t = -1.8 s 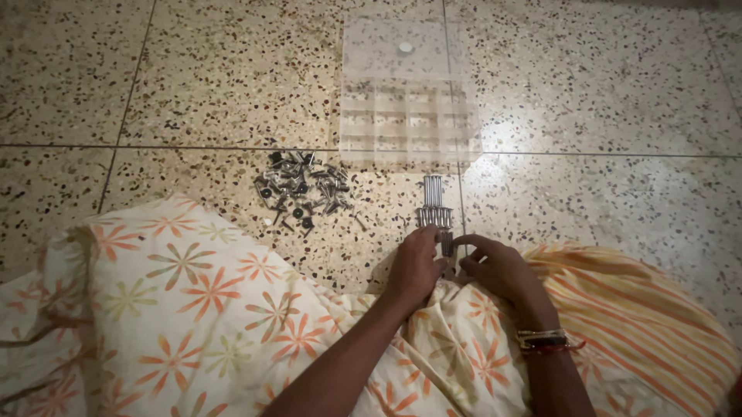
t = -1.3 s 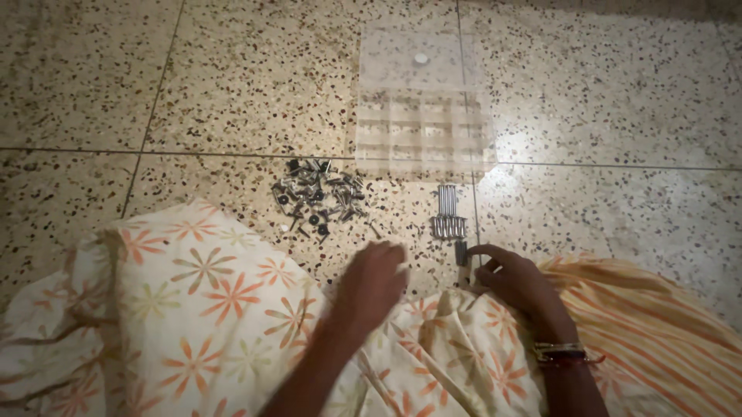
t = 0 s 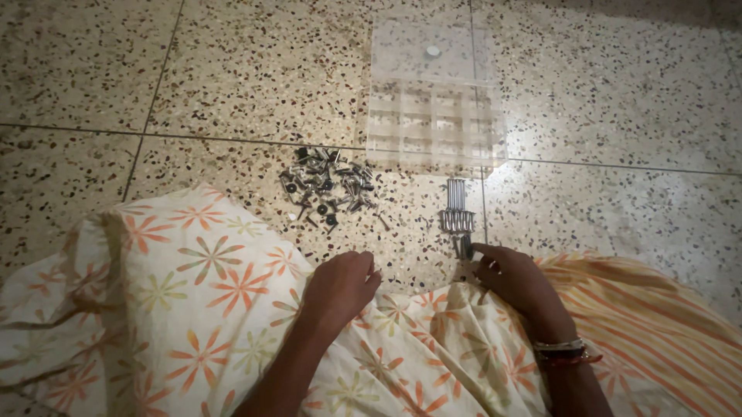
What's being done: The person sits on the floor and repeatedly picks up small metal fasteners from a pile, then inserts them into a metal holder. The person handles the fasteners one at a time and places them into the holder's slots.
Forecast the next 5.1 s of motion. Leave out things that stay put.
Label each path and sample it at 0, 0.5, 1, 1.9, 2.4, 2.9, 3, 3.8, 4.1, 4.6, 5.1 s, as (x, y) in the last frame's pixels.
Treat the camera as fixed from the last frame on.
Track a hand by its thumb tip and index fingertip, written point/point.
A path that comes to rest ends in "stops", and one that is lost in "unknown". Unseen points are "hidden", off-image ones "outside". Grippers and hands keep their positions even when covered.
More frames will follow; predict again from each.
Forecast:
silver screw: (383, 221) (383, 221) (383, 221) (383, 221) (383, 221) (383, 221) (383, 221) (371, 215) (366, 213) (399, 214) (389, 210)
left hand: (376, 274)/(366, 274) (442, 264)/(441, 251) (459, 262)/(457, 242) (463, 260)/(459, 246) (463, 261)/(458, 246) (462, 260)/(457, 244) (459, 260)/(455, 244) (279, 202)/(275, 189) (281, 188)/(278, 191) (297, 193)/(279, 189) (303, 196)/(282, 193)
right hand: (479, 271)/(470, 246) (479, 268)/(471, 250) (478, 267)/(468, 253) (471, 270)/(465, 260) (468, 274)/(465, 260) (470, 270)/(466, 259) (471, 273)/(468, 260) (369, 256)/(365, 235) (366, 223)/(358, 203) (387, 215)/(393, 212) (382, 216)/(382, 211)

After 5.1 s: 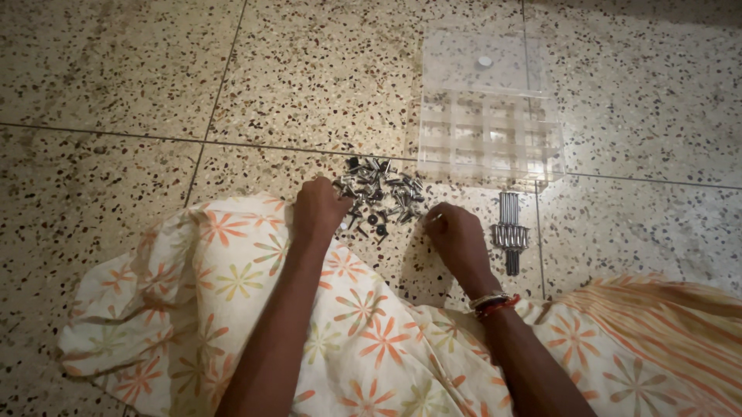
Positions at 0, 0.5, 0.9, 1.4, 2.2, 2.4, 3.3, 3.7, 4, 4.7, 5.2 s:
left hand: (350, 202)/(330, 199) (349, 200)/(332, 198) (346, 193)/(332, 194) (346, 185)/(335, 184) (380, 226)/(380, 210) (383, 219)/(386, 202) (374, 217)/(382, 205) (371, 201)/(376, 196) (372, 202)/(377, 190) (354, 202)/(338, 173) (337, 176)/(333, 160)
right hand: (431, 225)/(430, 220) (412, 225)/(424, 189) (410, 227)/(410, 194) (416, 220)/(408, 211) (412, 225)/(410, 201) (417, 216)/(416, 198) (416, 229)/(409, 209) (417, 222)/(412, 206) (417, 218)/(415, 204) (413, 230)/(410, 204) (431, 215)/(432, 200)

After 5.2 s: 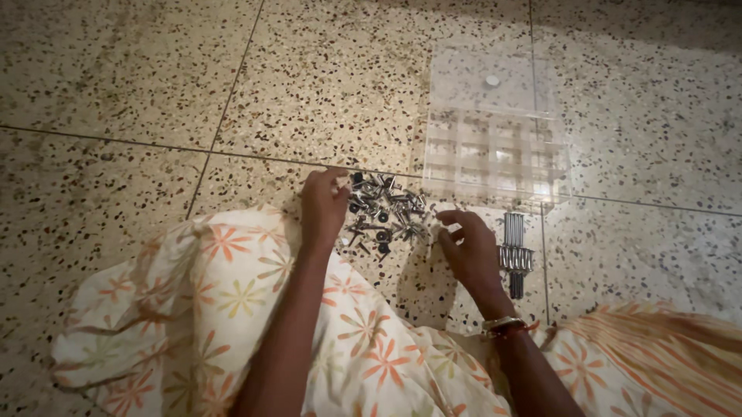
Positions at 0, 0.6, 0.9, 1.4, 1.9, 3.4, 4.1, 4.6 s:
thin black screw: hidden hidden (356, 173) (376, 259) (418, 250) (464, 262) (540, 302) (531, 294)
thin black screw: hidden hidden hidden hidden hidden (382, 220) (449, 258) (495, 284)
left hand: (347, 188)/(344, 172) (361, 182)/(350, 184) (359, 172)/(353, 175) (373, 264)/(376, 257) (386, 233)/(386, 226) (384, 223)/(380, 213) (487, 302)/(480, 297) (498, 289)/(492, 287)
right hand: (440, 230)/(440, 215) (436, 234)/(435, 222) (437, 233)/(438, 225) (407, 246)/(395, 253) (419, 254)/(418, 254) (468, 270)/(466, 259) (551, 303)/(547, 295) (539, 307)/(546, 303)

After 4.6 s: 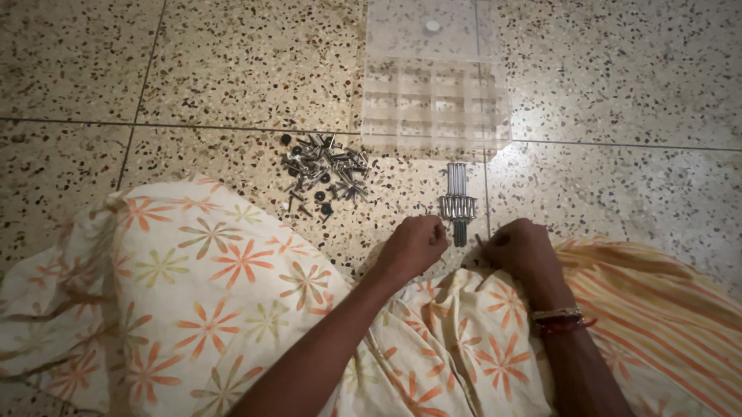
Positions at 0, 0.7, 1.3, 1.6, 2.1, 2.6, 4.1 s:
left hand: (444, 238)/(439, 237) (447, 241)/(439, 240) (449, 240)/(441, 239) (449, 240)/(441, 239) (449, 243)/(443, 237) (448, 244)/(452, 229) (449, 243)/(448, 233)
right hand: (485, 253)/(493, 248) (479, 240)/(480, 240) (478, 237)/(478, 236) stops

